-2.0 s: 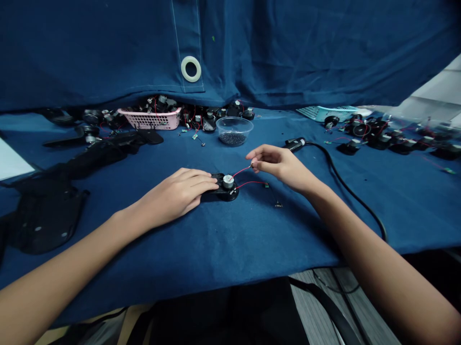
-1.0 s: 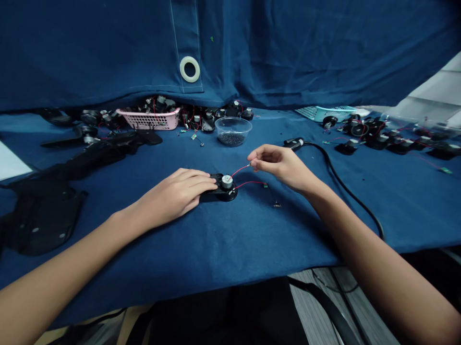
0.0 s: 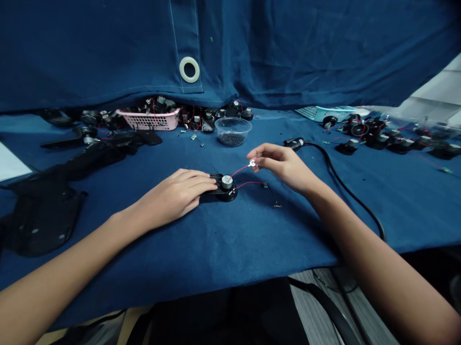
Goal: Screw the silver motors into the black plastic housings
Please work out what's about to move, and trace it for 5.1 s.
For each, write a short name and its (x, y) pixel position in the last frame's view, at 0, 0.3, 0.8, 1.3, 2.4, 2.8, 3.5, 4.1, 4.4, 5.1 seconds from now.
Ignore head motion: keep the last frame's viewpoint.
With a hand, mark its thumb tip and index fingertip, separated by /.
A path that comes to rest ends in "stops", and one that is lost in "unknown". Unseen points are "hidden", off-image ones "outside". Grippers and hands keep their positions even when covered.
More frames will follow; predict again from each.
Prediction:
right hand: (254, 160)/(248, 159) (254, 159)/(248, 159) (252, 156)/(246, 157) (228, 189)/(224, 176) (226, 194)/(221, 174) (226, 197)/(220, 175) (229, 199)/(220, 175) (229, 203)/(220, 175) (227, 202)/(220, 175) (226, 188)/(224, 177)

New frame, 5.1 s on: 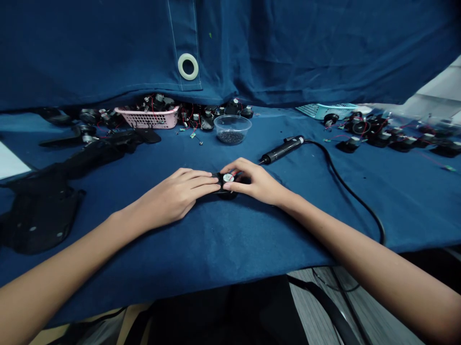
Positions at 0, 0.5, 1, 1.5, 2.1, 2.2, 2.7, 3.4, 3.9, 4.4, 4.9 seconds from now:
right hand: (224, 186)/(222, 175) (225, 184)/(225, 179) (226, 186)/(226, 180) (228, 184)/(229, 178) (229, 184)/(231, 178) (229, 184)/(231, 179) (229, 184)/(229, 174) (224, 191)/(219, 170) (225, 191)/(219, 171) (224, 196)/(218, 175) (226, 190)/(221, 179)

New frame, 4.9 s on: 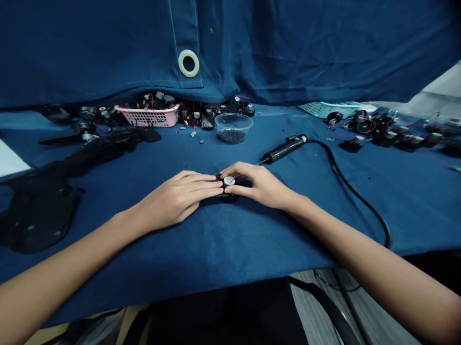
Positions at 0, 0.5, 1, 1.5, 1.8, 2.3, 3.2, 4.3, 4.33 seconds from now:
right hand: (226, 190)/(222, 179) (227, 189)/(224, 181) (229, 188)/(226, 179) (228, 192)/(230, 181) (234, 187)/(238, 172) (233, 188)/(236, 172) (228, 187)/(229, 181) (227, 192)/(219, 174) (226, 193)/(218, 174)

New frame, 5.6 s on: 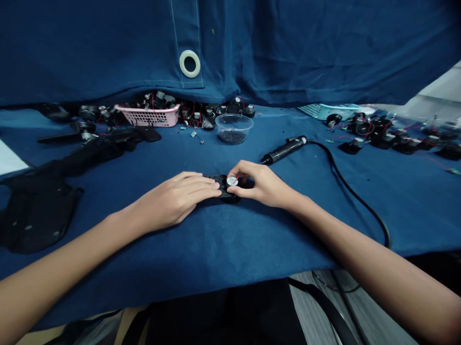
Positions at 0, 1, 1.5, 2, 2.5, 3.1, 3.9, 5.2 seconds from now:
black corded electric screwdriver: (285, 150) (285, 150) (285, 150) (284, 137) (284, 127) (292, 126) stops
left hand: (199, 198)/(222, 195) (201, 201)/(222, 194) (215, 202)/(227, 189) (231, 114)/(230, 115) (228, 134)/(227, 133) (229, 135)/(227, 134) (232, 129)/(233, 129) unknown
right hand: (229, 190)/(231, 181) (226, 201)/(221, 178) (286, 144)/(288, 148) (277, 133)/(275, 137) (280, 129)/(275, 140) stops

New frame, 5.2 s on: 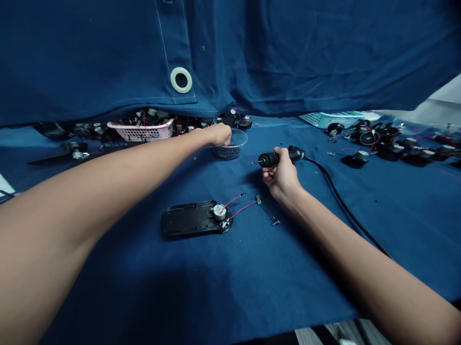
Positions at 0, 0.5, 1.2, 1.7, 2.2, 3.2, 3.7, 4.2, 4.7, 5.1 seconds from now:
black plastic housing: (197, 219) (197, 219) (197, 219) (197, 219) (197, 219) (197, 219) (197, 219) (197, 219) (197, 229) (227, 211)
silver motor with red wires: (219, 212) (219, 212) (219, 212) (219, 212) (219, 212) (219, 212) (219, 212) (219, 212) (216, 210) (204, 202)
black corded electric screwdriver: (280, 156) (281, 156) (258, 163) (250, 166) (251, 168) (249, 171) (250, 171) (251, 171) (254, 168) (259, 164)
small black screw: hidden hidden (220, 171) (211, 175) (212, 176) (210, 179) (207, 177) (212, 178) (220, 178) (224, 179)
right hand: (276, 149)/(269, 159) (277, 148)/(270, 159) (256, 150)/(245, 161) (248, 154)/(237, 163) (247, 155)/(235, 164) (244, 158)/(233, 170) (246, 157)/(234, 169) (247, 157)/(236, 167) (254, 152)/(242, 165) (259, 149)/(248, 162)

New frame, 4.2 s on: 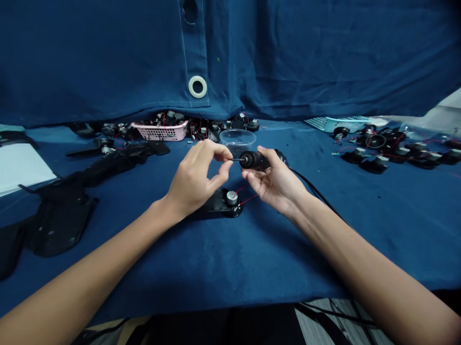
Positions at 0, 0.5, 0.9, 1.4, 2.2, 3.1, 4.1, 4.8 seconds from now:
black plastic housing: (216, 205) (213, 210) (239, 197) (238, 199) stops
silver motor with red wires: (231, 197) (230, 196) (218, 190) (218, 197) stops
black corded electric screwdriver: (262, 160) (265, 157) (269, 154) (275, 158) (277, 139) (261, 97) (235, 93) (235, 92)
small black screw: (232, 160) (236, 164) (238, 167) (240, 169) (231, 196) hidden hidden hidden
left hand: (226, 165)/(230, 158) (229, 196)/(242, 197) (232, 199)/(224, 186) (228, 216)/(234, 188) (230, 217)/(233, 188) (229, 217)/(230, 192) stops
right hand: (258, 148)/(248, 158) (265, 144)/(254, 155) (269, 142)/(259, 153) (267, 148)/(260, 159) (248, 158)/(259, 159) (227, 168)/(237, 147) (204, 136)/(213, 130) (205, 133)/(215, 130)

